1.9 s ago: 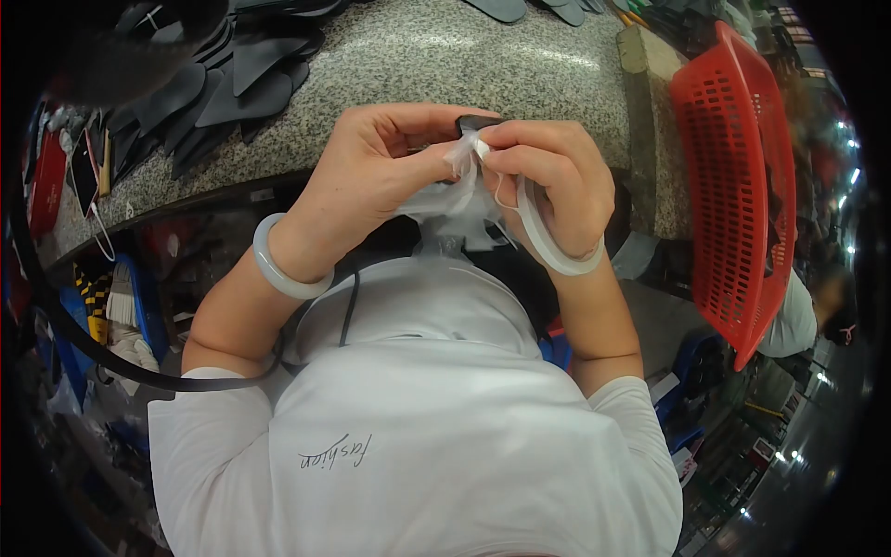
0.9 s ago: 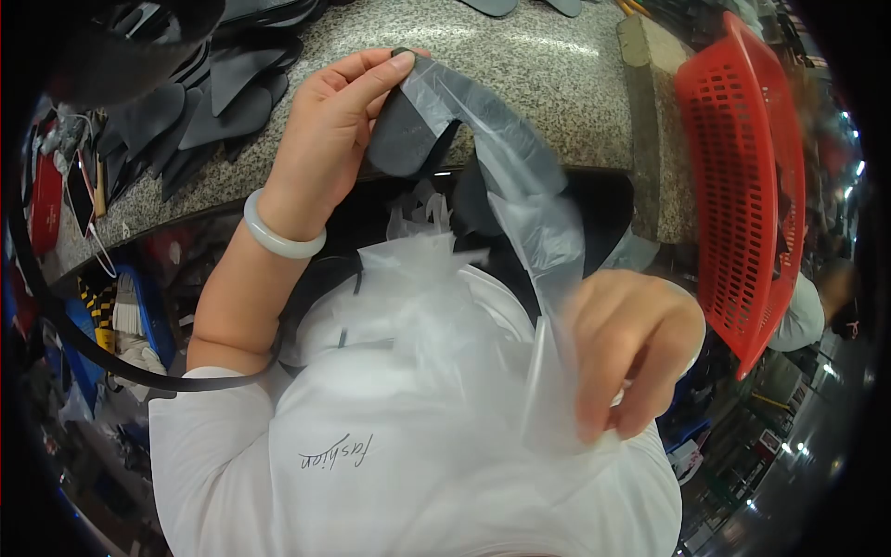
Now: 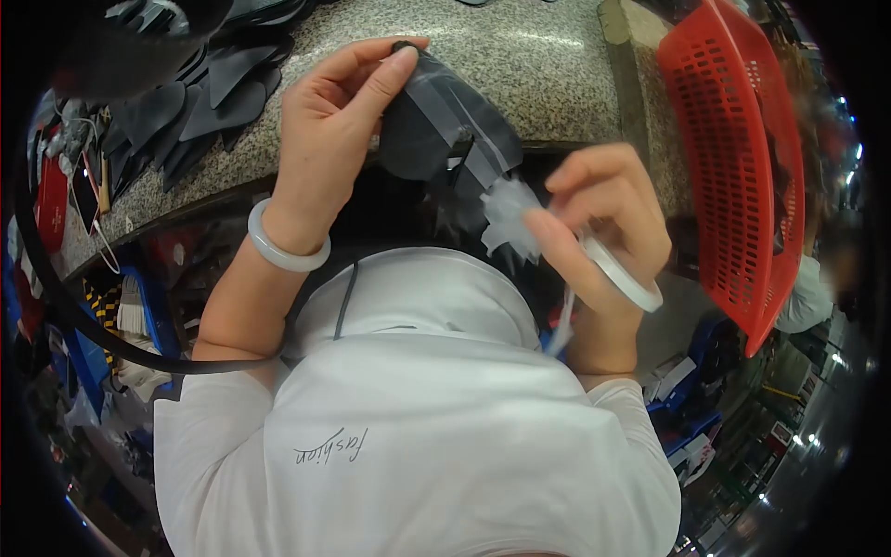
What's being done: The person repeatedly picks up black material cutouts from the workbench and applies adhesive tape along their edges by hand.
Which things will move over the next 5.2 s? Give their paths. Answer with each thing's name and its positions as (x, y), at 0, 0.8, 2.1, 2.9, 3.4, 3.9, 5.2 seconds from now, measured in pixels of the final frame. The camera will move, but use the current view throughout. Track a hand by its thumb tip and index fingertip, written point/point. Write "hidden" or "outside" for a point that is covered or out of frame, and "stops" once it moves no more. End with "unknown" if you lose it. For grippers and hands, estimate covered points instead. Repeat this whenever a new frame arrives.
white adhesive tape roll: (621, 276) (576, 299) hidden (690, 217) hidden hidden hidden
bunch of translucent film strips: (510, 220) (509, 278) (570, 242) (570, 203) (595, 309) (606, 401) hidden
black notched cutout: (439, 114) (493, 185) (464, 104) outside outside stops
left hand: (407, 63)/(422, 46) (477, 192)/(485, 159) (403, 89)/(408, 52) outside unknown
right hand: (518, 222)/(562, 220) (516, 192)/(542, 214) (655, 180)/(631, 172) (629, 178)/(651, 199) unknown

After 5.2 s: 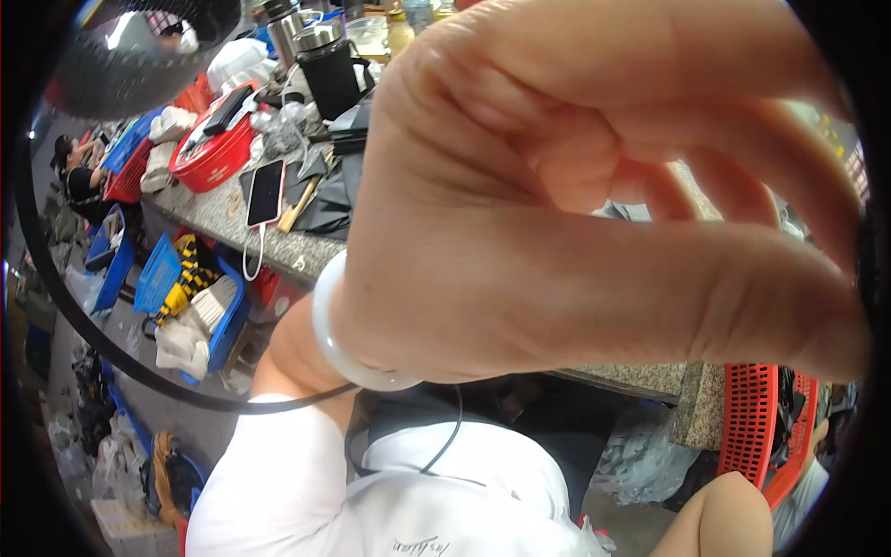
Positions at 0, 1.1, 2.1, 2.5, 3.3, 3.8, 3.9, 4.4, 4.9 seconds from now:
left hand: (665, 404)/(816, 190) (594, 296)/(604, 281) unknown

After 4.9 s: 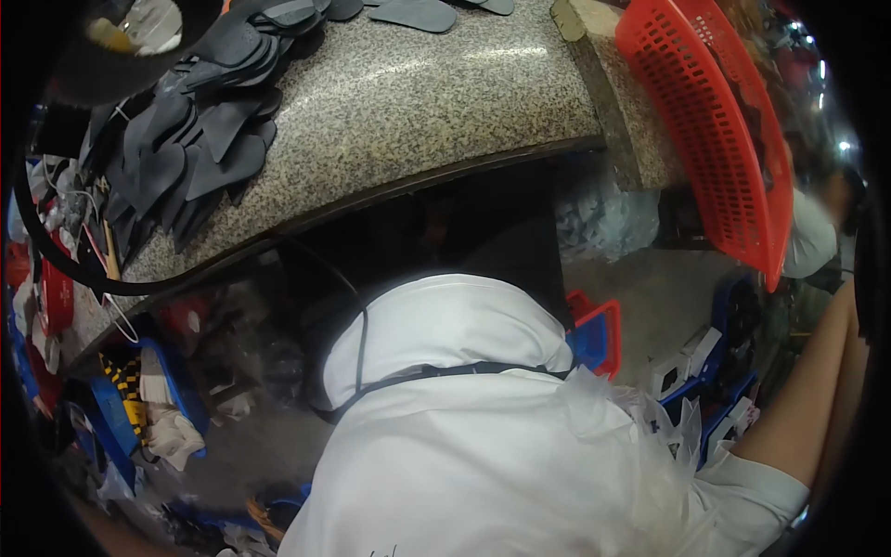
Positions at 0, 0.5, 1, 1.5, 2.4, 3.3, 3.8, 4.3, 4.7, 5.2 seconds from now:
white adhesive tape roll: hidden hidden (735, 225) (672, 203) (602, 129) (705, 128) (598, 155) (597, 142) (590, 138) (589, 133)
bunch of translucent film strips: (626, 439) (627, 418) (590, 223) (561, 175) (433, 135) (503, 179) (473, 159) (482, 162) (478, 161) (486, 160)
black notched cutout: hidden outside outside outside (431, 41) (430, 59) (467, 37) (469, 36) (467, 34) (473, 44)

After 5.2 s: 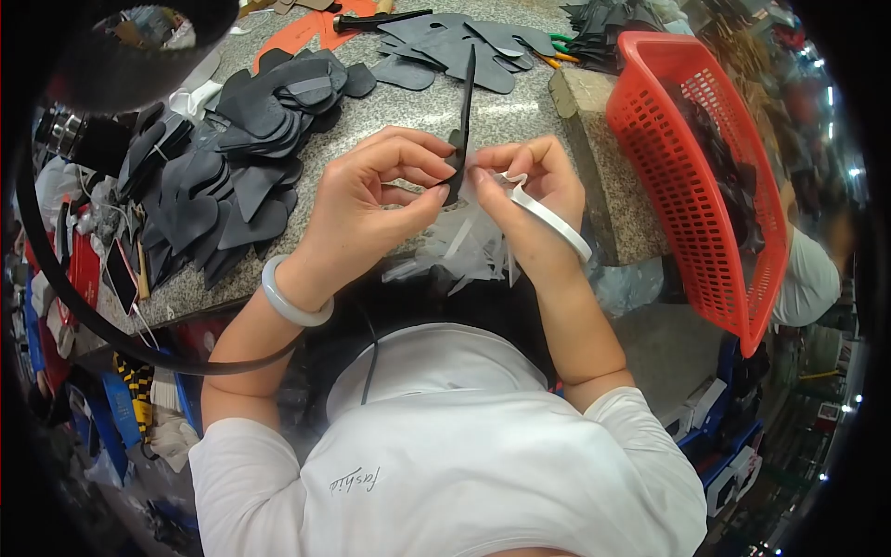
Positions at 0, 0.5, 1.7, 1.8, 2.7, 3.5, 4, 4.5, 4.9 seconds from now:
white adhesive tape roll: (553, 224) (562, 210) (590, 262) (595, 263) (380, 61) (353, 44) (354, 48) (358, 95) (423, 65)
bunch of translucent film strips: (462, 248) (467, 257) (484, 247) (481, 248) (322, 160) (321, 161) (324, 170) (317, 173) (347, 166)
black notched cutout: (462, 136) (441, 162) hidden hidden (274, 74) stops
left hand: (442, 192)/(446, 164) (456, 165)/(457, 184) (277, 55)/(262, 37) (295, 66)/(278, 48) (308, 102)/(285, 49) (295, 101)/(275, 47) (296, 106)/(276, 41) (298, 101)/(274, 44) (317, 101)/(282, 47)
right hand: (473, 179)/(510, 172) (486, 193)/(521, 183) (519, 249)/(538, 232) (520, 246)/(540, 233) (315, 78)/(321, 67) (306, 81)/(311, 70) (300, 83)/(310, 68) (317, 84)/(310, 74) (376, 59)/(385, 51)

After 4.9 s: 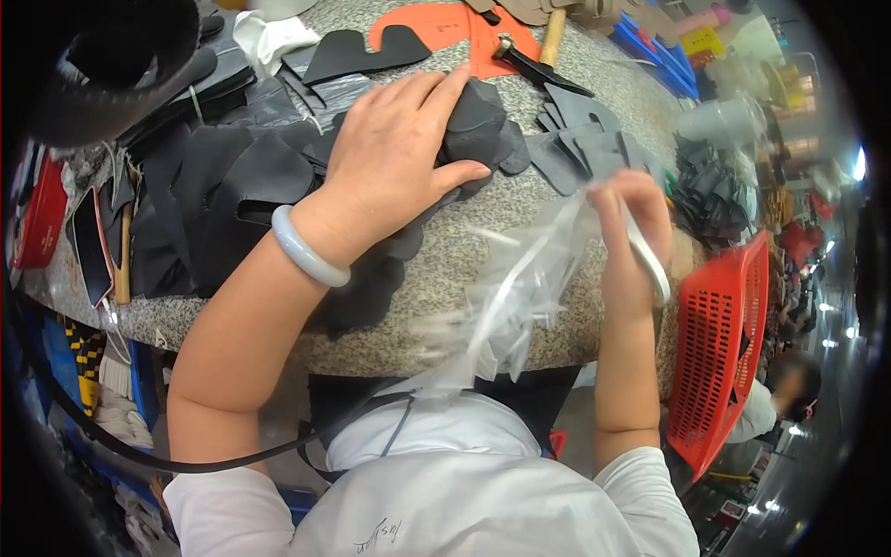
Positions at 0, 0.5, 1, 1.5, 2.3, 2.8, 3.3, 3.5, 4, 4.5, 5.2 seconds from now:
white adhesive tape roll: (647, 262) (671, 458) (703, 482) (662, 443) (650, 418) (638, 440) (627, 447) (626, 448) (624, 447) (629, 438) (620, 379)
bunch of translucent film strips: (508, 299) (581, 475) (668, 493) (603, 424) (577, 420) (583, 421) (580, 424) (576, 426) (569, 432) (565, 431) (539, 397)
black notched cutout: hidden (630, 160) (630, 160) (638, 148) (607, 342) (622, 355) (633, 366) (626, 367) (616, 367) (591, 366) (542, 351)
left hand: (476, 172)/(467, 67) (530, 159)/(520, 60) (634, 170)/(634, 135) (631, 137)/(639, 105) (602, 366)/(621, 350) (604, 384)/(618, 370) (603, 398)/(592, 387) (595, 400)/(585, 390) (588, 408)/(575, 397) (578, 385)/(566, 381) (557, 348)/(565, 339)
right hand: (596, 199)/(607, 195) (648, 442)/(678, 438) (688, 540)/(691, 540) (636, 400)/(653, 399) (621, 364)/(638, 364) (618, 377)/(640, 385) (594, 406)/(608, 408) (589, 409)/(604, 413) (583, 414)/(599, 416) (595, 401)/(613, 402) (588, 352)/(601, 351)

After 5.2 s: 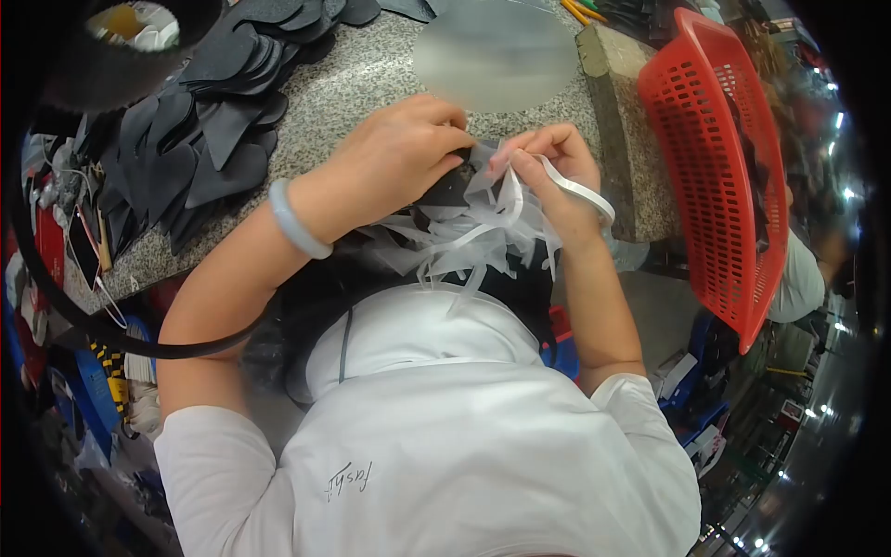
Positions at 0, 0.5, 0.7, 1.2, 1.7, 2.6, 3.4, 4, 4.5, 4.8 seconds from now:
white adhesive tape roll: (578, 192) (618, 312) (616, 302) (604, 287) (591, 307) (591, 270) (563, 267) (563, 314) (563, 292) (571, 286)
bunch of translucent film strips: (466, 234) (527, 289) (514, 276) (515, 244) (498, 252) (474, 268) (431, 239) (435, 267) (429, 255) (458, 239)
black notched cutout: (452, 174) (474, 173) (456, 185) (473, 209) (468, 227) (441, 165) (388, 145) (365, 147) (222, 27) (238, 8)
left hand: (459, 158)/(465, 144) (480, 159)/(472, 134) (475, 162)/(468, 133) (491, 203)/(506, 173) (509, 205)/(492, 199) (460, 118)/(441, 135) (438, 169)/(428, 137) (402, 146)/(405, 118) (236, 21)/outside (446, 3)/outside
right hand: (513, 161)/(532, 157) (557, 318)/(570, 312) (551, 288)/(568, 283) (541, 225)/(558, 224) (529, 249)/(532, 248) (499, 226)/(531, 223) (473, 219)/(492, 206) (476, 252)/(502, 246) (483, 258)/(499, 247) (490, 257)/(513, 233)

